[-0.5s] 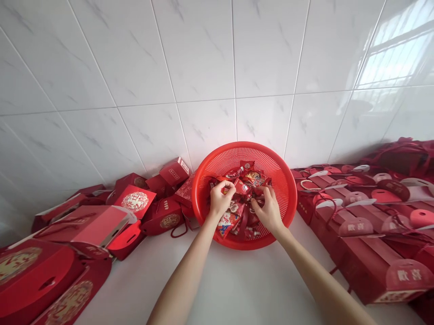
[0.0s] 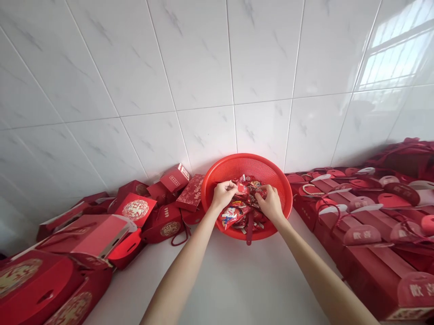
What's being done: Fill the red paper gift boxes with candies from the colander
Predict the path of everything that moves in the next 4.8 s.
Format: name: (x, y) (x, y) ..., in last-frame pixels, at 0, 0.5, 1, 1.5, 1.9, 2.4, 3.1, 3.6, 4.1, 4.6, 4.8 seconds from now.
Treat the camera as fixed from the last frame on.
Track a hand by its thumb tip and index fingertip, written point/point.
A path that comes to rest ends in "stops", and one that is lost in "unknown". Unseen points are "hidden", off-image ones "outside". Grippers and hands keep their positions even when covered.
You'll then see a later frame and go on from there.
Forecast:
left hand: (236, 189)/(236, 190) (221, 182)/(225, 180) (219, 202)/(227, 197) (229, 200)/(232, 197) (238, 193)/(239, 187) (234, 188)/(236, 179) (233, 187)/(229, 194) (236, 184)/(227, 193) (234, 184)/(227, 193) (233, 198)/(229, 201) (237, 205)/(233, 205)
right hand: (256, 193)/(258, 189) (258, 189)/(257, 189) (259, 193)/(257, 193) (257, 201)/(255, 200) (256, 201)/(254, 200) (251, 202)/(249, 197) stops

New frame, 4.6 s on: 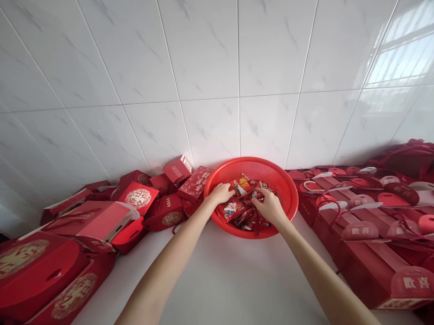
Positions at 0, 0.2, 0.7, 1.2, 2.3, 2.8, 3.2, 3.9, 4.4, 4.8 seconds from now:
handful of red wrapped candies: (257, 195) (257, 195) (254, 194) (257, 193) (248, 203) (260, 192) (263, 192) stops
left hand: (234, 192)/(230, 193) (238, 198)/(234, 198) (242, 199)/(244, 188) (237, 186)/(240, 173) (242, 186)/(243, 176) (238, 185)/(240, 173) (234, 191)/(241, 178) (241, 191)/(246, 189) (249, 211)/(252, 200) (241, 188)/(248, 185)
right hand: (254, 198)/(253, 189) (254, 198)/(253, 189) (253, 198)/(252, 189) (257, 193)/(256, 185) (245, 210)/(239, 198) (261, 186)/(258, 189) (263, 187)/(265, 186) (262, 187)/(266, 190) stops

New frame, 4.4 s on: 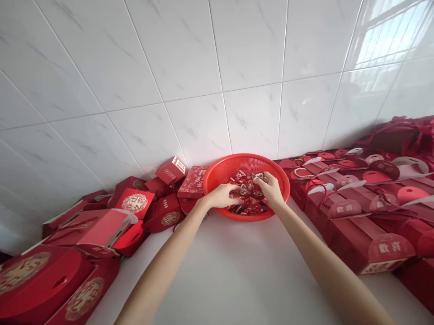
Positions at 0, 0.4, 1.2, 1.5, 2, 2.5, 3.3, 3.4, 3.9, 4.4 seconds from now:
handful of red wrapped candies: (256, 182) (256, 182) (255, 181) (255, 180) (251, 183) (247, 182) (250, 181) (251, 181) (243, 190) (247, 186)
left hand: (243, 203)/(245, 193) (234, 182)/(240, 179) (232, 195)/(244, 183) (233, 195)/(243, 183) (239, 173)/(239, 176) (223, 193)/(230, 190) (234, 184)/(236, 182) (231, 182)/(235, 178) (233, 199)/(247, 184) (192, 200)/(190, 185)
right hand: (254, 178)/(257, 180) (254, 180)/(259, 179) (253, 179)/(256, 180) (252, 180)/(256, 180) (251, 176)/(253, 181) (247, 177)/(250, 183) (252, 173)/(252, 177) (251, 174)/(252, 176) (239, 181)/(241, 183) (240, 180)/(246, 182)

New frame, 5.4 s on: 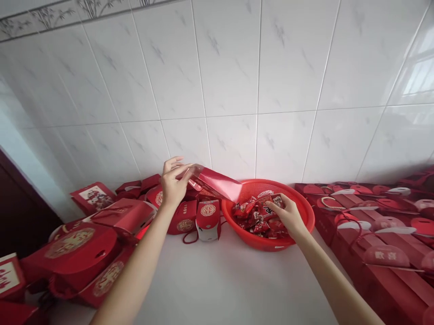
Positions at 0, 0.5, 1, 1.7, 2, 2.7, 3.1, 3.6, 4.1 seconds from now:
red floral paper gift bag: (216, 184) (229, 229) (247, 270) (244, 278) (245, 277) (239, 270) (235, 269) (236, 272) (249, 269)
handful of red wrapped candies: (271, 205) (273, 203) (271, 195) (254, 251) (261, 246) hidden hidden hidden hidden
dark red wrapped candy: hidden hidden hidden hidden (284, 280) (287, 274) (279, 265) hidden hidden
left hand: (193, 167)/(192, 165) (215, 195)/(219, 194) (246, 252)/(245, 248) (244, 272)/(252, 246) (246, 267)/(253, 245) (239, 255)/(248, 245) (226, 259)/(234, 250) (226, 267)/(241, 243) (238, 256)/(251, 230)
right hand: (264, 199)/(271, 202) (266, 198)/(275, 203) (272, 197)/(271, 191) (253, 261)/(244, 259) (255, 244)/(241, 245) (294, 273)/(286, 274) (280, 277)/(271, 272) (256, 258)/(239, 235) (262, 250)/(253, 234)

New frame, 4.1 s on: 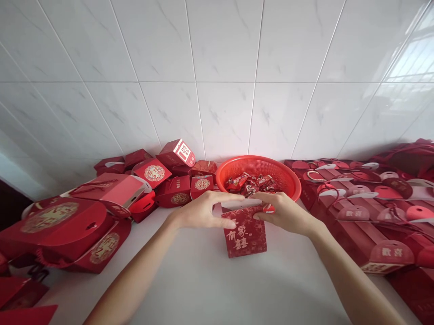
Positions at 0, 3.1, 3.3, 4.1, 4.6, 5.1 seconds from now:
small red gift box with cord handle and white lining: (201, 187) (205, 185) (212, 194) (244, 233) (249, 241) (259, 229)
left hand: (235, 220)/(246, 198) (203, 194)/(209, 181) (205, 182)/(203, 191) (224, 206)/(228, 209) (235, 220)/(233, 216) (239, 220)/(239, 217)
right hand: (256, 214)/(247, 203) (353, 207)/(361, 178) (250, 219)/(239, 206) (258, 246)/(258, 234) (272, 256)/(266, 226) (278, 246)/(268, 219)

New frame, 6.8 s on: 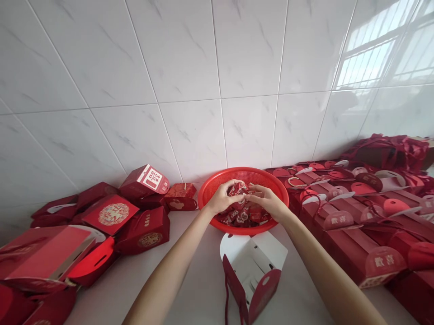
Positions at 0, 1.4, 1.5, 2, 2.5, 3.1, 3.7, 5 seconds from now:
handful of red wrapped candies: (244, 194) (258, 197) (258, 197) (253, 197) (255, 195) (255, 193) stops
left hand: (246, 196)/(245, 185) (239, 229)/(251, 216) (239, 227)/(250, 216) (244, 229)/(243, 224) (241, 188)/(243, 193) (236, 191)/(240, 186) (233, 215)/(247, 207) (241, 198)/(241, 202)
right hand: (245, 195)/(245, 191) (254, 184)/(258, 188) (253, 184)/(257, 187) (251, 200)/(250, 187) (251, 195)/(252, 185) (252, 194)/(252, 184) (253, 192)/(256, 186) (255, 188)/(257, 182)

